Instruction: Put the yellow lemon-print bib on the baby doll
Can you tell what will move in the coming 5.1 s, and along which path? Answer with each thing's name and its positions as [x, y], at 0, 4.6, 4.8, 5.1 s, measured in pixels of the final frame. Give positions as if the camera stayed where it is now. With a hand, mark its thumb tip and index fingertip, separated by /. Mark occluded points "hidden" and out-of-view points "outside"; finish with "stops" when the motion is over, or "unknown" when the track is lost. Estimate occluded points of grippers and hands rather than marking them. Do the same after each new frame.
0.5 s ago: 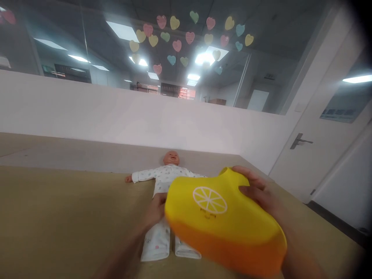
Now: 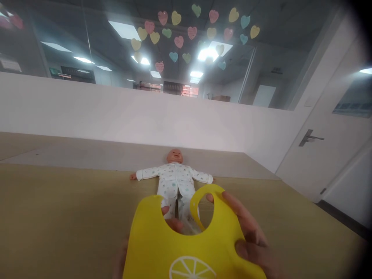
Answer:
yellow lemon-print bib: [191, 254] [178, 179] stops
baby doll in white pajamas: [176, 191] [177, 175] stops
left hand: [146, 214]/[163, 211] [169, 154]/[172, 155] [170, 155]/[173, 156] [170, 158]/[172, 157]
right hand: [241, 246]/[224, 197] [180, 158]/[178, 159] [181, 157]/[180, 155] [180, 157]/[177, 156]

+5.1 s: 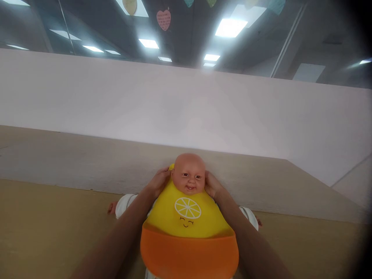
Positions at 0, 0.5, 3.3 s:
left hand: [177, 174]/[180, 170] [183, 181]/[185, 178] [179, 178]/[178, 173]
right hand: [194, 172]/[188, 169] [193, 173]/[186, 173] [191, 180]/[190, 178]

